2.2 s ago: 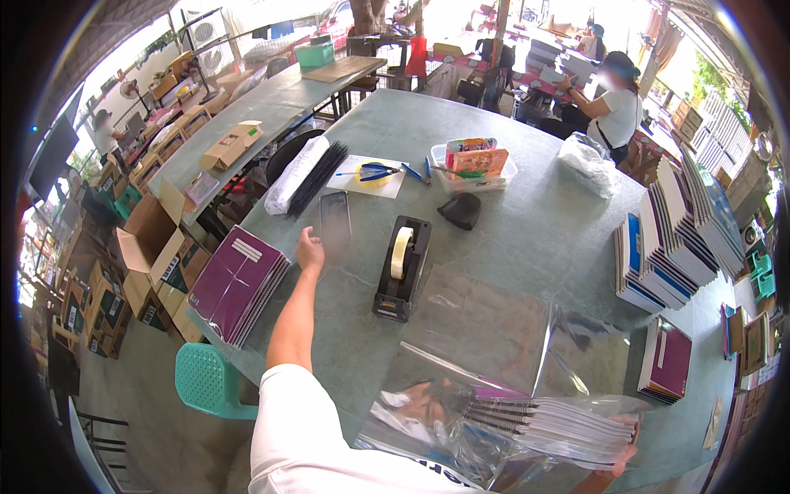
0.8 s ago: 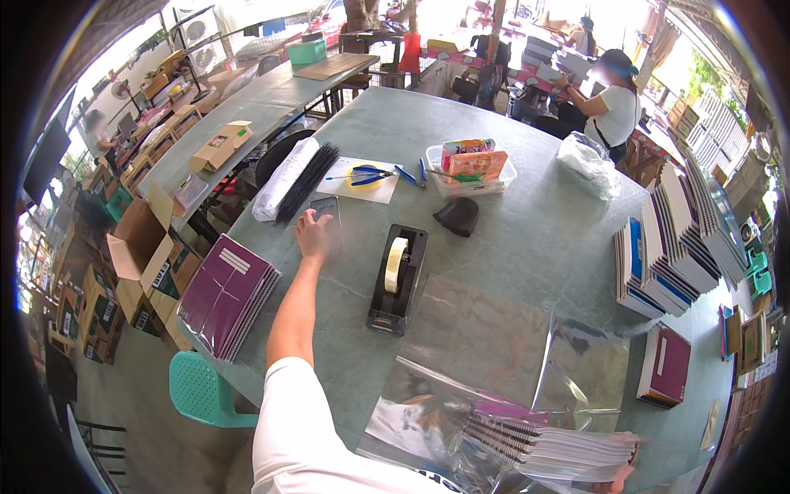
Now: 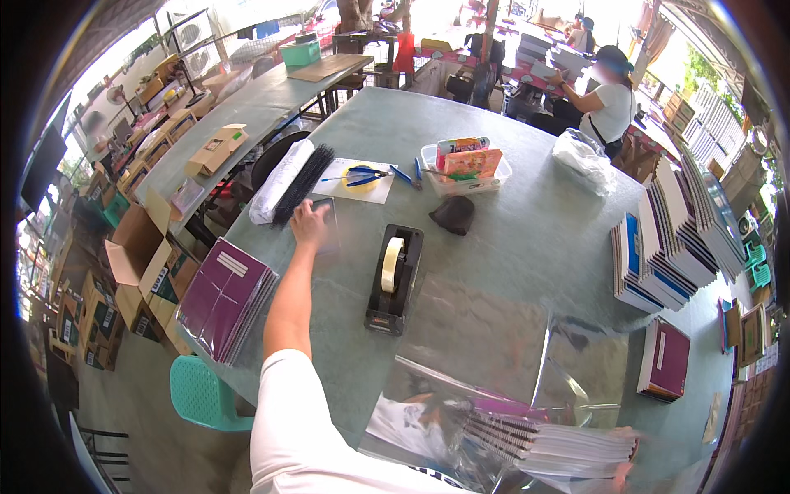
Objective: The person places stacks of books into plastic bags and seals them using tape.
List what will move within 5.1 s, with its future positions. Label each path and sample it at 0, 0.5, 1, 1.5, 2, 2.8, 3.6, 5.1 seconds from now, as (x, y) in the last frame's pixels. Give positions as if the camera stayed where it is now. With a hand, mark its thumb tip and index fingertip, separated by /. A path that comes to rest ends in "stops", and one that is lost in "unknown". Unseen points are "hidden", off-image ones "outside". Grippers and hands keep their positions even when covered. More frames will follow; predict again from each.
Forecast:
stack of spiral notebooks in clear plastic wrap: (558, 430) (563, 415) (582, 454) (579, 450) (567, 452) (569, 466) (574, 455) (563, 453)
left hand: (317, 220)/(321, 205) outside outside (588, 453)/(588, 450) (475, 470)/(514, 458) (557, 475)/(567, 457) (524, 472)/(536, 428) (549, 442)/(556, 418)

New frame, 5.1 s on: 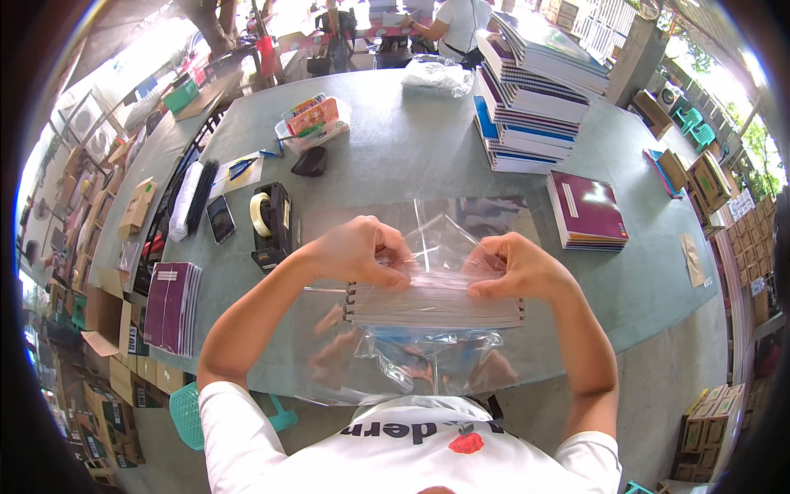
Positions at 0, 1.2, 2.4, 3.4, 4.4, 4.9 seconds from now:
stack of spiral notebooks in clear plastic wrap: (434, 306) (429, 307) (418, 303) (413, 311) (419, 247) (429, 279)
left hand: (401, 294)/(404, 271) (257, 236)/(260, 247) (400, 334)/(388, 341) (244, 235)/(229, 228) (406, 307)/(424, 287) (336, 238)/(371, 254)
right hand: (473, 307)/(468, 276) (459, 331)/(417, 281) (458, 332)/(418, 279) (456, 339)/(452, 264) (496, 298)/(513, 201) (497, 256)/(492, 242)

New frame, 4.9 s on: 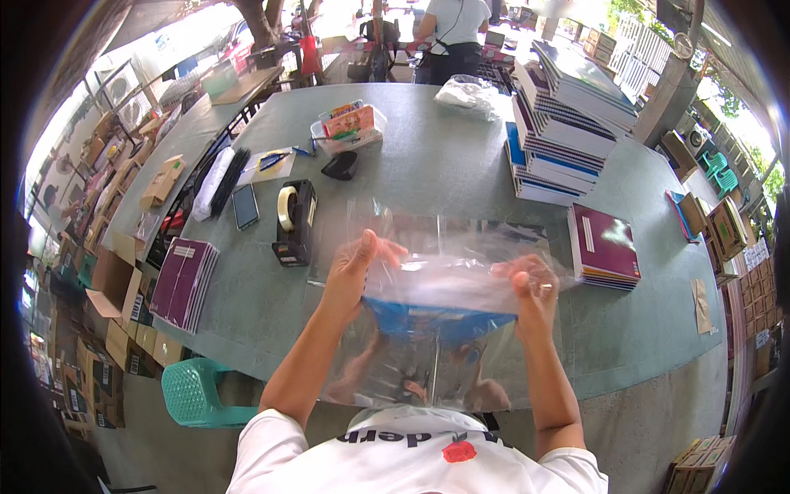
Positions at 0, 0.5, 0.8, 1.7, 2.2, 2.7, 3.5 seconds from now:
stack of spiral notebooks in clear plastic wrap: (442, 291) (453, 291) (455, 295) (444, 302) (456, 300) stops
left hand: (359, 239)/(389, 260) (407, 404)/(414, 366) (433, 273)/(456, 234) (371, 408)/(403, 396) (445, 299)/(434, 293) (278, 228)/(278, 242) (442, 272)/(418, 283)
right hand: (510, 277)/(507, 264) (553, 323)/(553, 286) (493, 329)/(526, 293) (492, 343)/(481, 300) (471, 343)/(452, 308) (484, 338)/(459, 316) (481, 332)/(454, 306)

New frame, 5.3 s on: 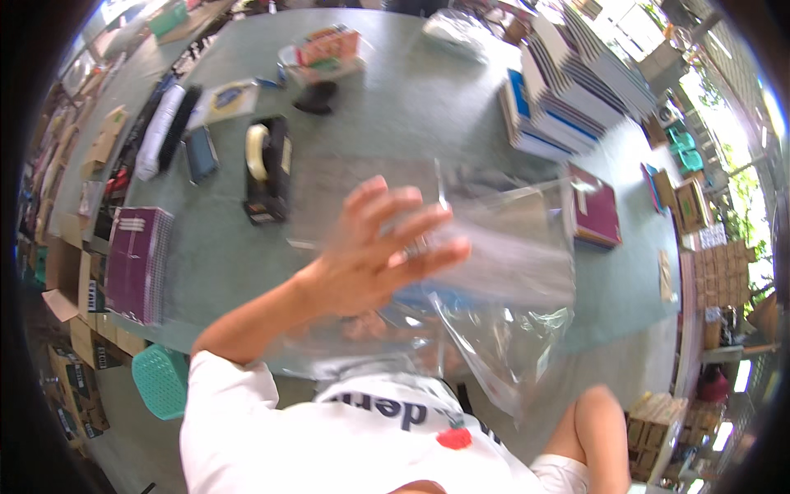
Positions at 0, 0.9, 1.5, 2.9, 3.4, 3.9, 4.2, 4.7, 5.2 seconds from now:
stack of spiral notebooks in clear plastic wrap: (488, 266) (525, 268) (555, 290) (521, 284) (514, 293) (500, 286) (490, 286) (493, 286) (474, 307)
left hand: (413, 260)/(445, 231) (473, 284)/(449, 187) (525, 327)/(522, 287) (463, 281)/(485, 260) (457, 307)/(464, 312) (347, 222)/(344, 210) (270, 173)/(265, 184) (324, 243)/(323, 255) (433, 314)/(421, 318)

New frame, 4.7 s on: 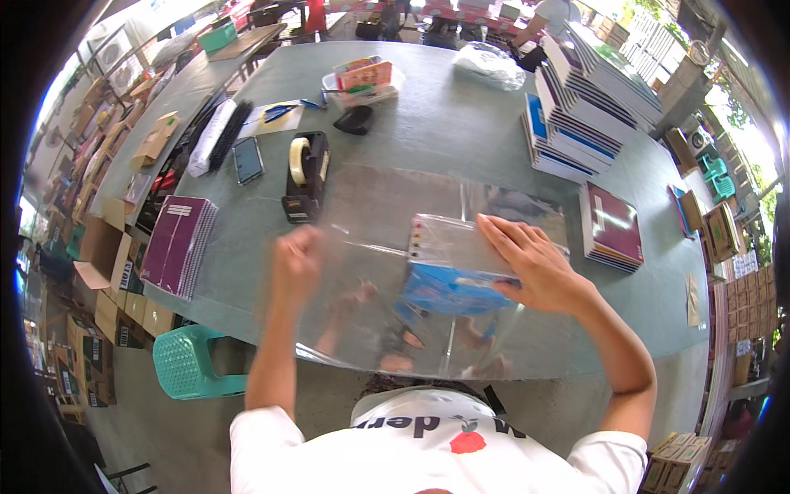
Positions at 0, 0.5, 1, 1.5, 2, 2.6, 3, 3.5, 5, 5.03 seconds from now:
stack of spiral notebooks in clear plastic wrap: (472, 259) (460, 286) (388, 352) (141, 222) (162, 233) stops
stack of spiral notebooks with blue cover: (615, 69) (615, 69) (615, 69) (615, 69) (615, 69) (615, 69) (615, 69) (603, 70) (488, 337) (488, 336)
left hand: (331, 237)/(330, 248) (431, 306)/(422, 312) (336, 386)/(324, 311) (172, 447)/(169, 441) (185, 405)/(185, 399) (284, 312)/(283, 299) (538, 290)/(545, 263) (592, 94)/(622, 72) (493, 384)/(513, 363) (490, 387)/(510, 365)
right hand: (502, 285)/(484, 218) (511, 310)/(499, 248) (467, 342)/(445, 334) (167, 215)/(171, 216) (176, 233)/(186, 232) unknown

